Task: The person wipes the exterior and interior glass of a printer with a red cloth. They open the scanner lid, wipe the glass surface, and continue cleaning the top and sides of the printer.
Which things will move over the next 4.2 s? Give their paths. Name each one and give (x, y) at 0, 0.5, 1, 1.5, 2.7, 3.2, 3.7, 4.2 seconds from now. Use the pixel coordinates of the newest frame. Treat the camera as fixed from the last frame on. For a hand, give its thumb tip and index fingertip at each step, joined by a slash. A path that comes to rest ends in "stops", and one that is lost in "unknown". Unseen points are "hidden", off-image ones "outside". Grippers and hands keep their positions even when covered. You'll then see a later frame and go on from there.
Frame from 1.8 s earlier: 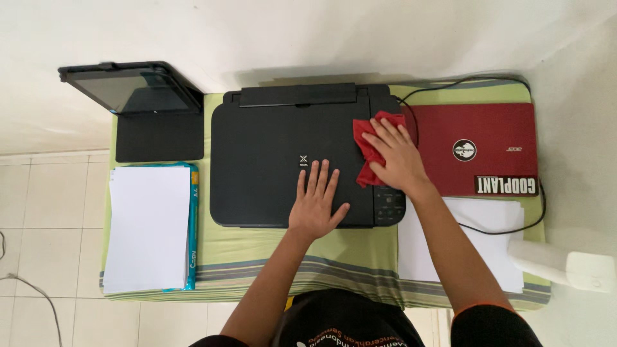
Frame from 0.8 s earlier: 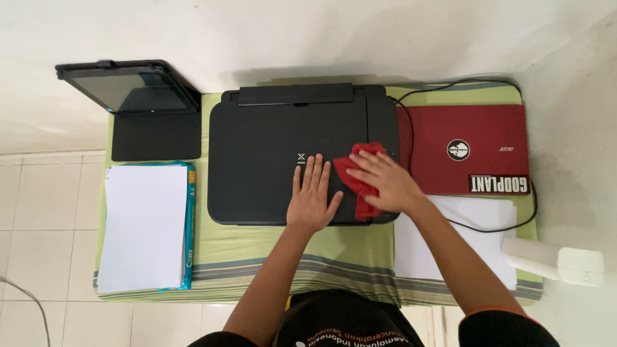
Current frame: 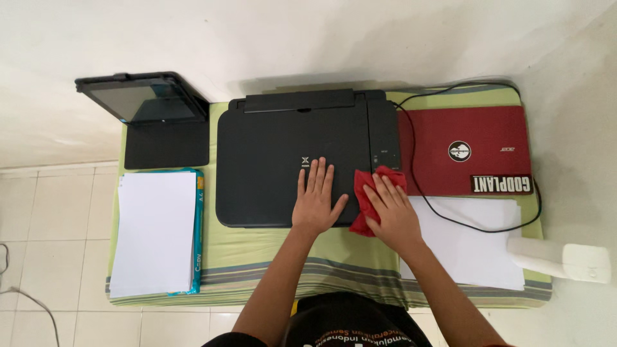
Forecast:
red cloth: (374, 198) (377, 124) (391, 181) (385, 160) (374, 138) (354, 175) (352, 151) (359, 154)
left hand: (347, 196)/(329, 165) (347, 195)/(329, 165) (348, 196)/(330, 165) (346, 196)/(327, 165) (346, 196)/(328, 165) (340, 190)/(329, 166) stops
right hand: (367, 219)/(367, 187) (374, 135)/(384, 106) (391, 186)/(410, 160) (380, 170)/(399, 144) (372, 154)/(369, 120) (356, 197)/(349, 161) (353, 168)/(349, 136) (353, 170)/(355, 136)

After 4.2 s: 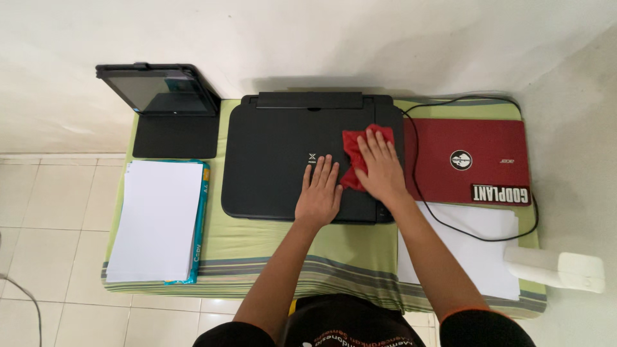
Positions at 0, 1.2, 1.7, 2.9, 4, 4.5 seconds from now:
red cloth: (364, 154) (385, 125) (383, 193) (396, 195) (385, 207) (372, 122)
right hand: (357, 169)/(362, 136) (378, 134)/(389, 106) (382, 212)/(378, 178) (390, 212)/(417, 178) (377, 225)/(380, 194) (367, 138)/(371, 107)

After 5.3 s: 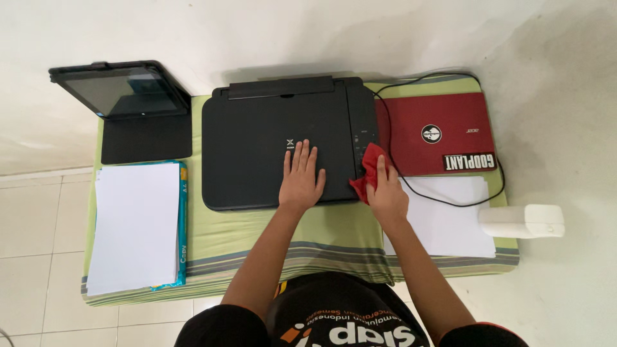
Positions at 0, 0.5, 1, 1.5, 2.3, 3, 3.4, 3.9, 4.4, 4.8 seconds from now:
red cloth: (369, 172) (388, 209) (380, 210) (364, 219) stops
black scanner lid: (279, 148) (279, 148) (279, 148) (279, 148) (279, 148) (278, 144) (276, 142) (270, 134) (272, 106) (273, 77)
left hand: (325, 170)/(315, 147) (310, 216)/(317, 191) (301, 215)/(309, 191) (296, 221)/(301, 195) (240, 208)/(206, 181) (237, 208)/(209, 182) (232, 208)/(203, 190) (218, 183)/(174, 170) (206, 138)/(155, 120) (208, 102)/(150, 83)
right hand: (369, 185)/(383, 156) (389, 225)/(395, 195) (366, 230)/(377, 202) (354, 210)/(371, 186) (324, 203)/(332, 175) (328, 201)/(335, 175) (326, 201)/(337, 177) (326, 174)/(352, 147) (329, 120)/(377, 86) (335, 64)/(370, 43)

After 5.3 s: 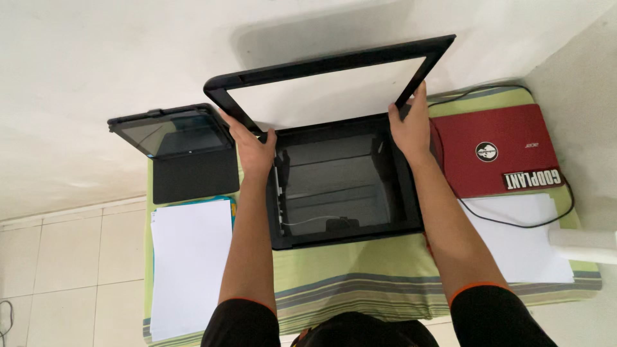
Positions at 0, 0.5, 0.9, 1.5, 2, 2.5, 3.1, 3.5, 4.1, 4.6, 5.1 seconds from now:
red cloth: (444, 267) (444, 267) (444, 267) (444, 267) (444, 267) (444, 267) (486, 268) (550, 296) (432, 237) (405, 142) (408, 221)
black scanner lid: (328, 91) (317, 65) (315, 66) (330, 84) stops
left hand: (272, 130)/(217, 111) (272, 135)/(227, 109) (285, 152)/(256, 129) (339, 278)/(323, 242) (358, 304)/(352, 268) (389, 287)/(379, 256) (416, 293)/(406, 264) (415, 297)/(405, 268) (368, 219)/(349, 185) (367, 218)/(343, 180) (367, 218)/(343, 181)
right hand: (391, 106)/(423, 76) (383, 117)/(409, 81) (379, 133)/(393, 103) (399, 248)/(411, 224) (441, 298)/(464, 281) (451, 279)/(469, 254) (438, 262)/(436, 240) (481, 259)/(485, 241) (394, 230)/(406, 200) (390, 152)/(400, 126) (402, 232)/(410, 198)

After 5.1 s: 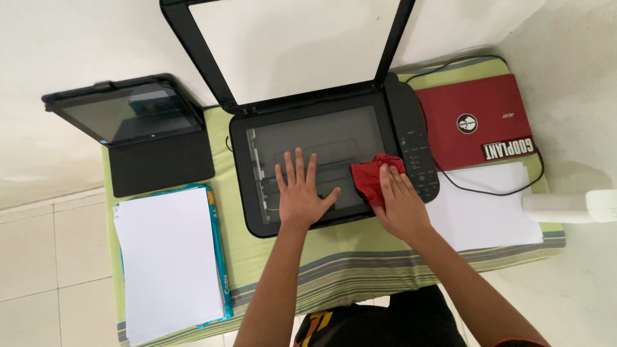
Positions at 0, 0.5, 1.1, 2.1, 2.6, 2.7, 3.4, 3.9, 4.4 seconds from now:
red cloth: (376, 179) (363, 112) (378, 177) (352, 183) (347, 116) (344, 117) (349, 161) (337, 123) (341, 180)
left hand: (338, 190)/(311, 154) (338, 191)/(311, 156) (338, 192)/(311, 156) (326, 180)/(311, 155) (327, 181)/(311, 155) (326, 181)/(311, 156) (321, 179)/(310, 154) stops
right hand: (374, 201)/(380, 167) (356, 132)/(364, 105) (370, 194)/(380, 165) (361, 211)/(346, 184) (346, 137)/(348, 108) (346, 141)/(344, 111) (358, 182)/(345, 154) (342, 145)/(335, 117) (350, 203)/(332, 177)

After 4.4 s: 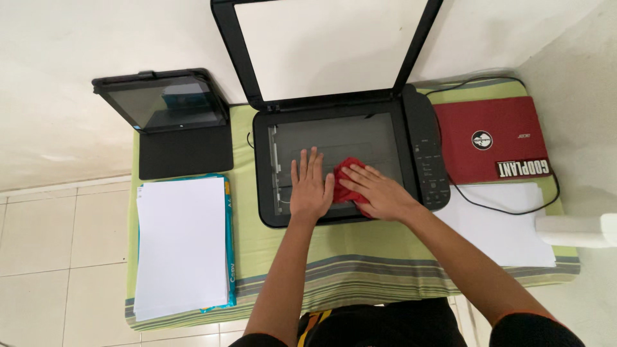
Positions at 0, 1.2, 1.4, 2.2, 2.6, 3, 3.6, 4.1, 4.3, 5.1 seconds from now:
red cloth: (350, 182) (326, 142) (326, 121) (300, 134) (293, 168) (296, 167) (289, 179) (265, 130) (264, 127) (261, 126)
left hand: (330, 175)/(318, 153) (268, 157)/(247, 142) (266, 156)/(246, 141) (261, 156)/(248, 143) (262, 156)/(248, 143) (262, 157)/(249, 143) (255, 154)/(251, 145) (248, 152)/(252, 149) (247, 151)/(247, 147) (245, 151)/(243, 145)
right hand: (357, 204)/(342, 178) (332, 161)/(326, 133) (323, 139)/(325, 112) (307, 151)/(298, 125) (305, 190)/(290, 163) (310, 188)/(293, 160) (300, 202)/(282, 180) (281, 153)/(264, 124) (275, 150)/(260, 122) (274, 148)/(258, 123)

